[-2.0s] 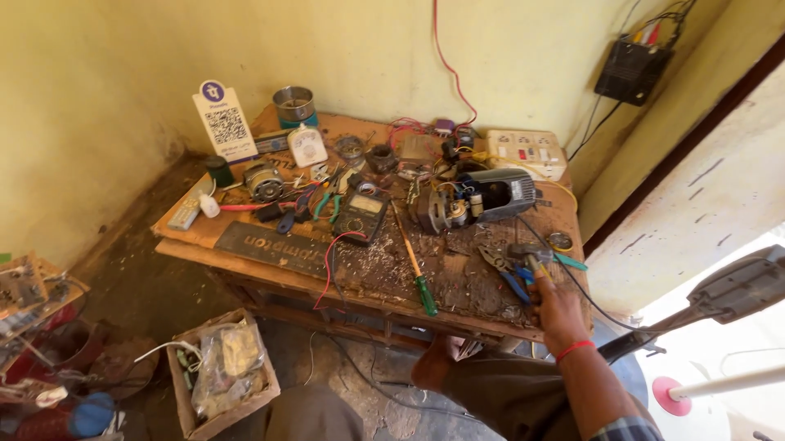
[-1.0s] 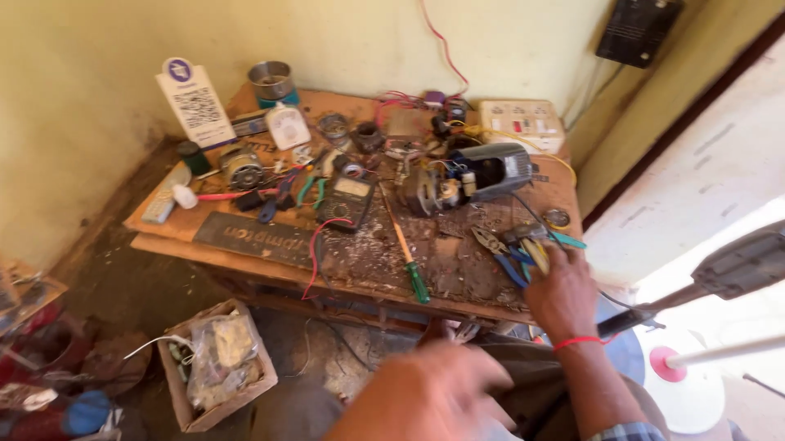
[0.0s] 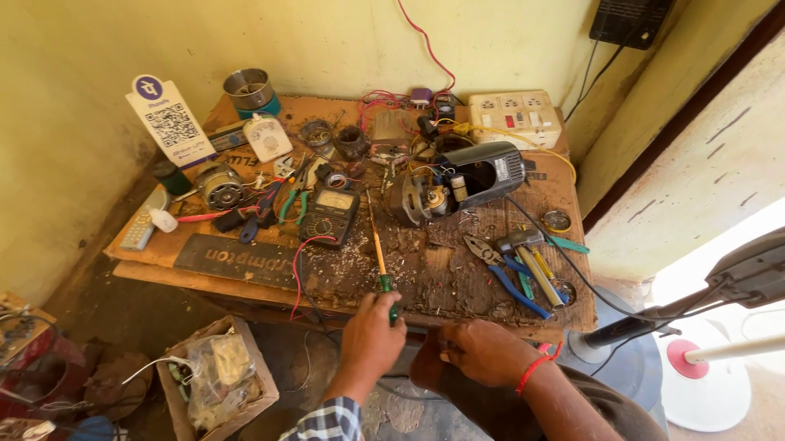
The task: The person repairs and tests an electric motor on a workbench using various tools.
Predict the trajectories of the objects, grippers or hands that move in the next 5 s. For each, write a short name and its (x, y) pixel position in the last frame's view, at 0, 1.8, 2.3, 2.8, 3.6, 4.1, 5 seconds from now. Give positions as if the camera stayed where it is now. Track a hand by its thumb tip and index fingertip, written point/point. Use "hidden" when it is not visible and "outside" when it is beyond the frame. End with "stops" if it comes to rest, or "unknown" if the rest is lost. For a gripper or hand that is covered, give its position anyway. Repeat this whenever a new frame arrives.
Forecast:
small silver electric motor: (221, 187) (235, 175) (234, 164) (284, 151) (420, 260) (424, 261) (426, 269)
hammer: (530, 257) (530, 257) (530, 257) (530, 257) (527, 244) (528, 230) (507, 229)
yellow screwdriver: (542, 262) (542, 262) (542, 262) (542, 262) (542, 262) (542, 253) (541, 237)
long green-handled screwdriver: (381, 263) (350, 244) stops
left hand: (403, 322)/(395, 297) (246, 193)/(216, 152) (243, 182)/(216, 149) (302, 182)/(264, 123) (437, 285)/(400, 235) (439, 287)/(402, 233) (439, 298)/(405, 241)

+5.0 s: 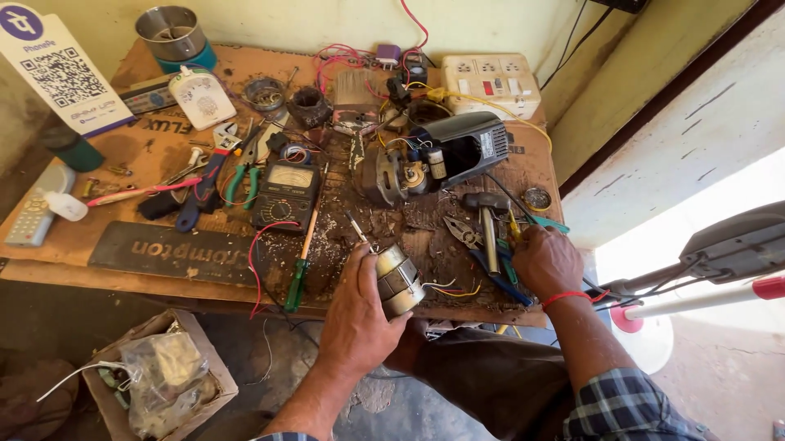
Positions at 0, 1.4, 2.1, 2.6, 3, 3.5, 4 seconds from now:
yellow screwdriver: (514, 229) (466, 295) (453, 296) stops
left hand: (411, 312)/(370, 250) (423, 298)/(391, 248) (422, 299)/(389, 248) (422, 301)/(390, 249) (422, 300)/(390, 247) (422, 298)/(391, 246) (423, 299)/(384, 240)
right hand: (513, 239)/(524, 240) (488, 303)/(480, 319) (472, 301)/(466, 310) (470, 301)/(462, 308) (471, 297)/(470, 326) (464, 300)/(462, 317) (467, 301)/(463, 302)

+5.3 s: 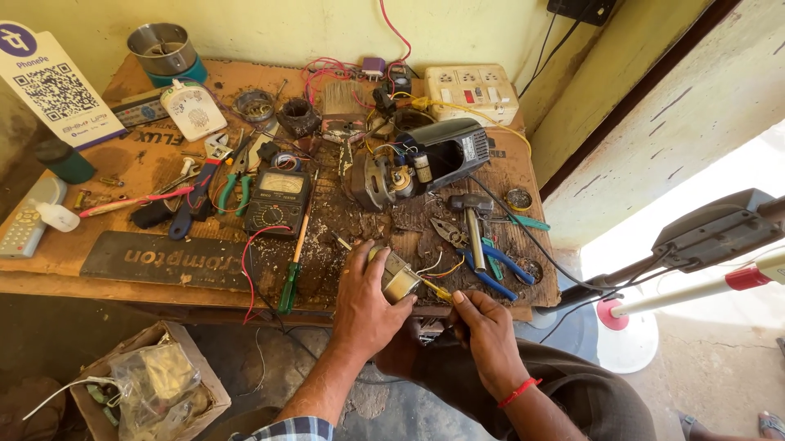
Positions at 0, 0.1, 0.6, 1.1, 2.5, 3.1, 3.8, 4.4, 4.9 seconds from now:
yellow screwdriver: (440, 293) (438, 293) (440, 293) (436, 291) hidden (510, 251) (500, 248) (492, 246) (512, 253)
left hand: (413, 299)/(382, 247) (414, 300)/(384, 248) (419, 302)/(380, 243) (417, 293)/(381, 245) (420, 280)/(402, 250) (413, 282)/(394, 258) (413, 285)/(390, 262) (409, 282)/(387, 262) (369, 253)/(358, 242)
right hand: (459, 295)/(453, 311) (453, 294)/(450, 318) (451, 300)/(452, 298) (450, 295)/(447, 295) (518, 266)/(510, 250) (514, 262)/(510, 242) (503, 254)/(501, 238) (489, 267)/(494, 236) (433, 407)/(421, 393)

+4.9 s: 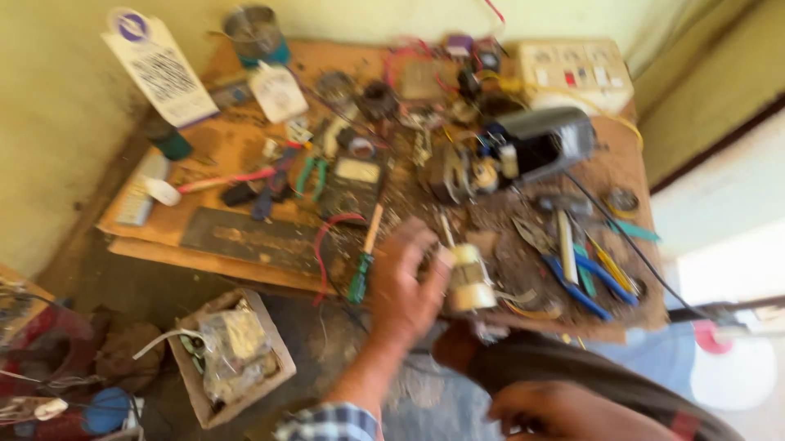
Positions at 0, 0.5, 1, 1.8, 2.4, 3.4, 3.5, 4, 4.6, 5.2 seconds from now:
hammer: (564, 234) (564, 234) (564, 234) (564, 234) (564, 234) (564, 234) (564, 234) (564, 234) (555, 214) (578, 205)
black analog multimeter: (353, 186) (350, 187) (314, 176) (302, 236) (282, 223) stops
left hand: (447, 254)/(434, 240) (373, 215)/(331, 187) (334, 208)/(280, 176) (306, 272)/(267, 224) (344, 277)/(315, 238) (476, 313)/(460, 277) (493, 296)/(471, 259) (492, 280)/(471, 248) (490, 296)/(479, 260) (486, 299)/(472, 261)
right hand: (508, 428)/(494, 409) (497, 426)/(500, 412) (491, 407)/(495, 396) (482, 410)/(485, 397) (482, 398)/(478, 394) (513, 410)/(520, 398) (510, 411)/(521, 401) (554, 337)/(549, 328) (546, 245)/(572, 221) (606, 224)/(605, 223)

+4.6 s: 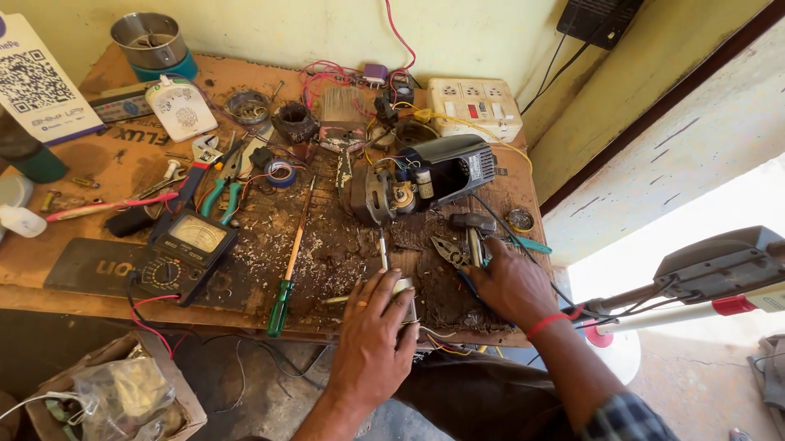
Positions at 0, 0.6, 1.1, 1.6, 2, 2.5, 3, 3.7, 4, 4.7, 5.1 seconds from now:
hammer: (473, 240) (493, 232) (498, 241) stops
blue-handled pliers: (454, 258) (454, 258) (454, 258) (459, 295) (454, 289) (431, 298) stops
left hand: (416, 324)/(405, 287) (413, 327)/(398, 289) (414, 326)/(400, 286) (413, 325)/(400, 288) (416, 325)/(401, 288) (415, 323)/(402, 289) (414, 324)/(401, 291) (416, 316)/(399, 280) (416, 309)/(397, 276) (414, 318)/(410, 301) (412, 316)/(409, 306)
right hand: (466, 268)/(488, 244) (516, 247)/(516, 245) (497, 270)/(505, 265) (482, 304)/(496, 300) (479, 289)/(484, 284) (440, 232)/(436, 229) (457, 243)/(456, 234) (459, 238)/(457, 239) (458, 246)/(458, 239) (425, 305)/(418, 298) (426, 291)/(422, 306)

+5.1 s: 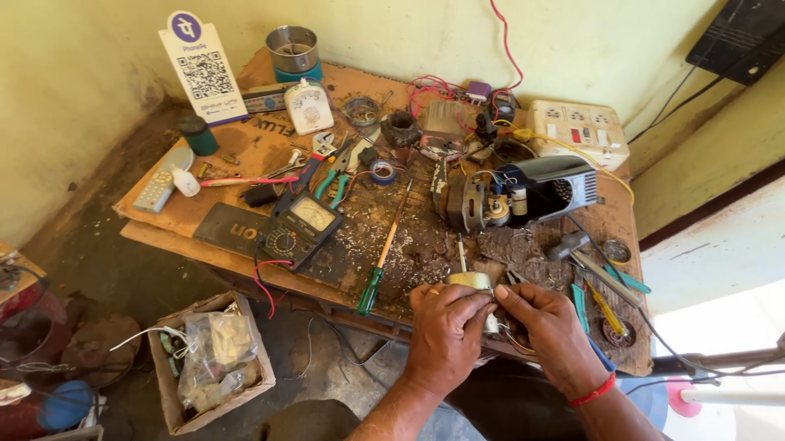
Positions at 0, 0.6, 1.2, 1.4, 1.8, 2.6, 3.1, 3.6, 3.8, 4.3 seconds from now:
small silver electric motor: (472, 294) (471, 294) (472, 298) (473, 298) (471, 296) (480, 305) (492, 307) (497, 307) stops
left hand: (492, 308)/(491, 299) (488, 311)/(487, 298) (487, 316)/(470, 278) (484, 315)/(464, 272) (479, 313)/(468, 277) (497, 330)/(479, 295) (500, 335)/(492, 302) (505, 331)/(496, 303) stops
right hand: (503, 293)/(496, 307) (503, 302)/(494, 301) (557, 286)/(553, 288) (571, 279)/(571, 279) (583, 268)/(582, 269) (525, 301)/(520, 296) (515, 303)/(508, 305) (515, 304)/(511, 310) (517, 307)/(511, 310) (520, 309)/(511, 309)

